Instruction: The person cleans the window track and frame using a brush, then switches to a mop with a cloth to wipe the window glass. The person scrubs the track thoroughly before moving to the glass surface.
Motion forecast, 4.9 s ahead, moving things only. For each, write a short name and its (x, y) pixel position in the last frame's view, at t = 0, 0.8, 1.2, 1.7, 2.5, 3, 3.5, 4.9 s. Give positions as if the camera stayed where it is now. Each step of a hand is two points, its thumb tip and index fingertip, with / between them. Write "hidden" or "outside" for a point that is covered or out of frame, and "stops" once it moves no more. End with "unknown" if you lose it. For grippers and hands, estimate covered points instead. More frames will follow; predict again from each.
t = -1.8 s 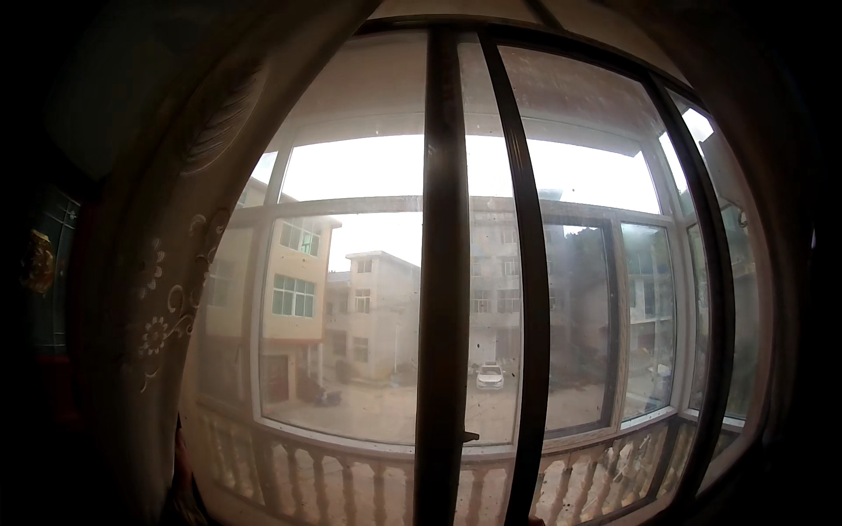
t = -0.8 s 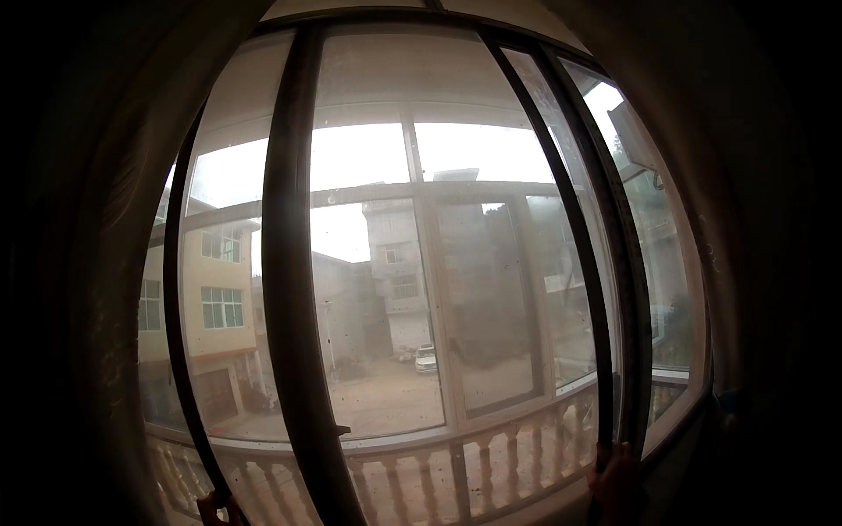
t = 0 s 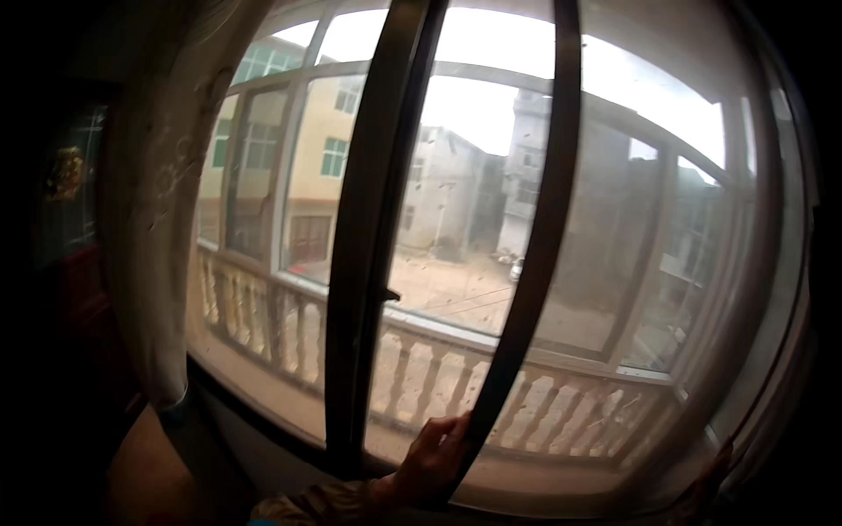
wooden-handled brush: hidden hidden (437, 506) (524, 435) (568, 450) (569, 479) (407, 501) (216, 416)
sliding mesh window screen: (658, 270) (640, 386) hidden hidden hidden hidden hidden hidden
dark-framed sliding glass window panel: (283, 197) (283, 197) (295, 356) (361, 407) (388, 399) (366, 394) (333, 394) (273, 369)
beige curtain with blue tieback: (164, 197) (164, 197) (108, 313) (129, 349) stops
left hand: (463, 445)/(467, 417) (378, 471)/(391, 466) (161, 348)/(153, 333) unknown

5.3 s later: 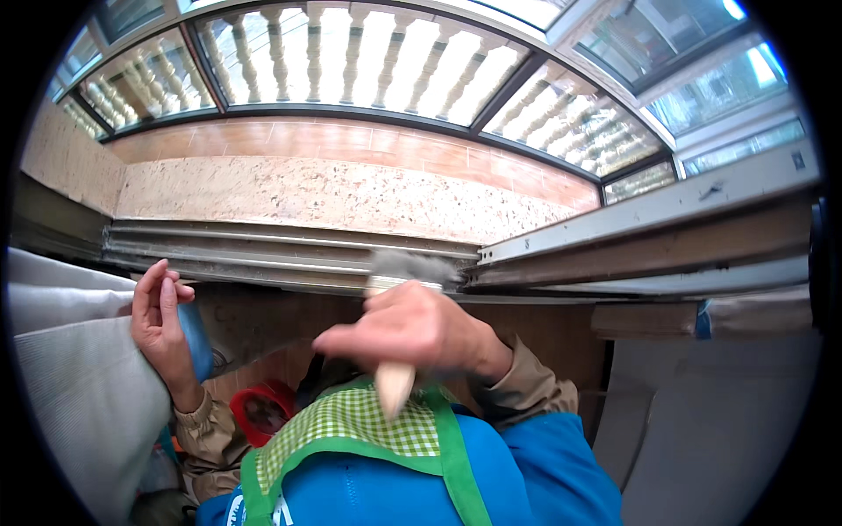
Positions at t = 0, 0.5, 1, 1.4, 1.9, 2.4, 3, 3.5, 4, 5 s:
wooden-handled brush: (403, 316) (437, 245) (371, 234) (286, 232) (407, 285) (434, 311) (248, 244) (157, 201) (228, 169) (149, 188)
beige curtain with blue tieback: (86, 375) (78, 317) (78, 317) (78, 317) (78, 317) (78, 317) (45, 372) hidden (94, 466) (73, 410)
left hand: (173, 281)/(170, 259) (259, 214)/(268, 189) (239, 173)/(253, 156) (207, 187)/(218, 172) (192, 215)/(201, 199) (200, 224)/(210, 210) (90, 264)/(74, 241) (74, 345)/(53, 336) (75, 354)/(59, 348) (82, 288)/(67, 274)
right hand: (348, 381)/(313, 347) (375, 244)/(377, 217) (359, 228)/(354, 205) (272, 229)/(266, 199) (356, 279)/(338, 255) (380, 328)/(359, 304) (210, 251)/(192, 246) (127, 195)/(112, 203) (195, 175)/(173, 179) (128, 196)/(120, 193)

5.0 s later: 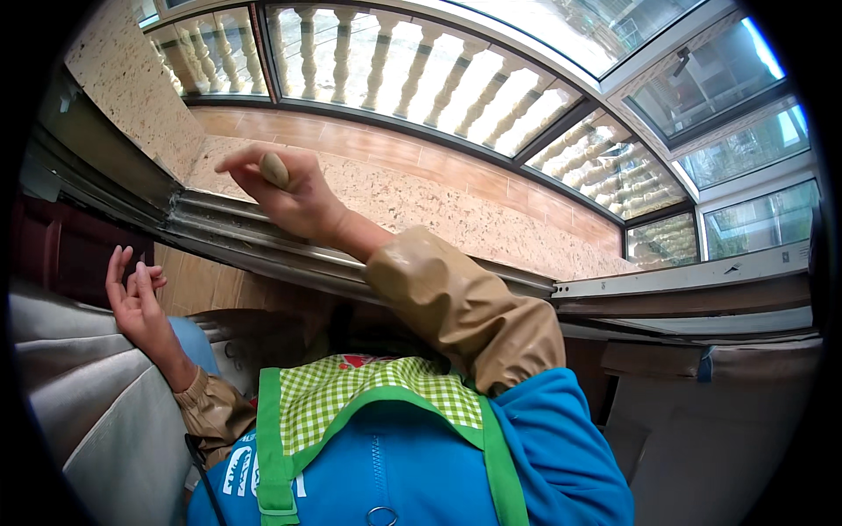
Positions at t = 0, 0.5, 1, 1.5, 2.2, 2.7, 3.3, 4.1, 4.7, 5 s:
wooden-handled brush: (276, 178) (265, 192) (487, 276) (529, 256) (203, 213) (203, 194) (219, 174) (244, 243) (174, 166) (167, 182)
beige curtain with blue tieback: (99, 401) (101, 408) (109, 418) (118, 407) (78, 417) (81, 432) (96, 443) (108, 439) (104, 450) (108, 461)
left hand: (137, 269)/(118, 250) (142, 280)/(126, 260) (132, 303)/(120, 286) (131, 294)/(121, 277) (141, 294)/(130, 278) (121, 307)/(109, 293) (128, 316)/(116, 302) (130, 318)/(119, 304) (126, 324)/(116, 311) (128, 327)/(118, 316)
right hand: (244, 179)/(236, 174) (243, 192)/(232, 188) (463, 265)/(447, 258) (510, 259)/(496, 253) (180, 222)/(169, 223) (174, 211)/(161, 208) (194, 160)/(182, 157) (226, 245)/(203, 243) (151, 163)/(139, 158) (147, 176)/(137, 172)

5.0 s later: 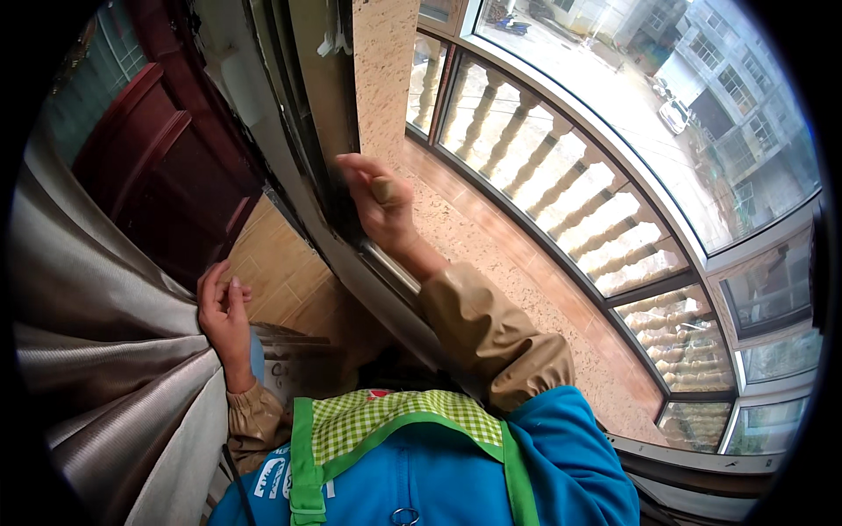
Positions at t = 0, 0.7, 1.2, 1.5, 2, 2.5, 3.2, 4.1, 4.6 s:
wooden-handled brush: (374, 197) (416, 210) (426, 242) (420, 195) (329, 317) (283, 335) (290, 331) stops
beige curtain with blue tieback: (118, 362) (120, 368) (125, 360) (119, 353) (110, 336) (107, 334) (107, 335) (107, 341) (114, 343)
left hand: (233, 281)/(228, 263) (232, 289)/(227, 272) (240, 289)/(234, 272) (241, 280)/(237, 263) (331, 325)/(293, 263) (314, 320)/(308, 304) (322, 315)/(316, 301) (317, 315)/(312, 299) (325, 317)/(318, 301)
right hand: (354, 175)/(346, 164) (383, 184)/(374, 167) (382, 217)/(371, 207) (385, 171)/(380, 159) (291, 346)/(284, 315) (361, 235)/(344, 226) (349, 238)/(331, 227) (443, 180)/(436, 181) (351, 223)/(359, 223)

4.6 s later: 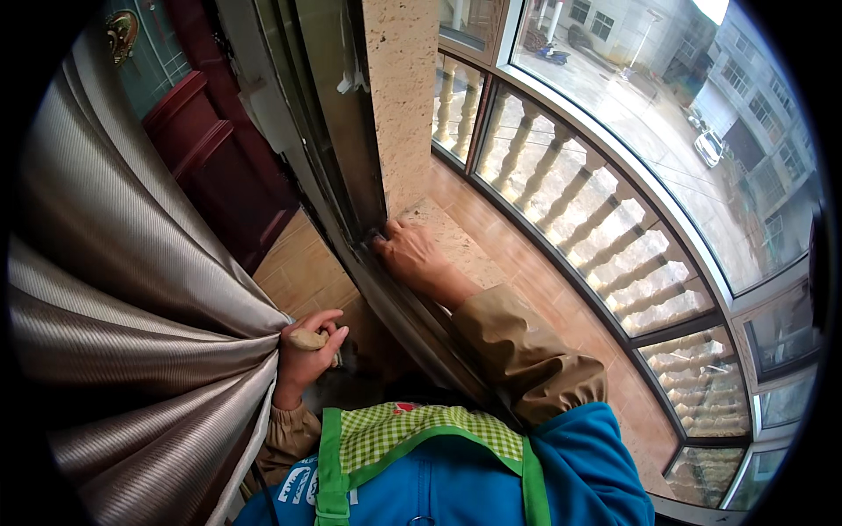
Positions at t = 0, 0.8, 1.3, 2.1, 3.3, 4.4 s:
beige curtain with blue tieback: (138, 322) (140, 326) (144, 320) (147, 319) (151, 336) (147, 332)
right hand: (377, 247)/(385, 248) (452, 227)/(455, 224) (387, 252)/(376, 244) (391, 253)/(388, 251) (414, 249)/(394, 241) (417, 241)/(410, 232)

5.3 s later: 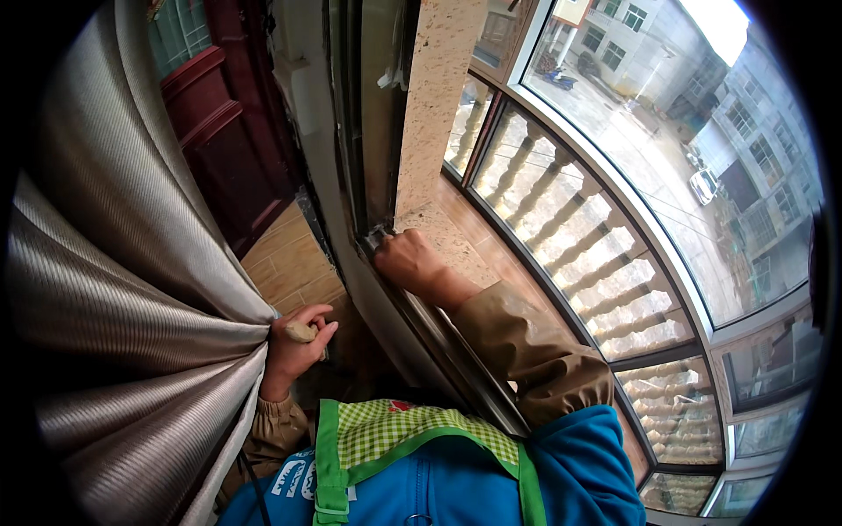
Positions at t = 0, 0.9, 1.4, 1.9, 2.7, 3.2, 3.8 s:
wooden-handled brush: (304, 335) (303, 333) (295, 332) (307, 313) (458, 198) (509, 216) (638, 427)
beige curtain with blue tieback: (138, 305) (125, 293) (126, 284) (125, 267) (106, 252) (95, 260) (201, 251)
left hand: (332, 328)/(327, 312) (335, 329)/(331, 314) (331, 324)/(328, 310) (354, 312)/(349, 276) (299, 285)/(295, 265) (283, 274)/(282, 259) (301, 241)/(304, 224)
right hand: (392, 260)/(395, 261) (391, 241)/(389, 239) (399, 248)/(403, 245) (351, 333)/(352, 254) (451, 177)/(447, 174) (494, 201)/(492, 196) (639, 406)/(639, 406)

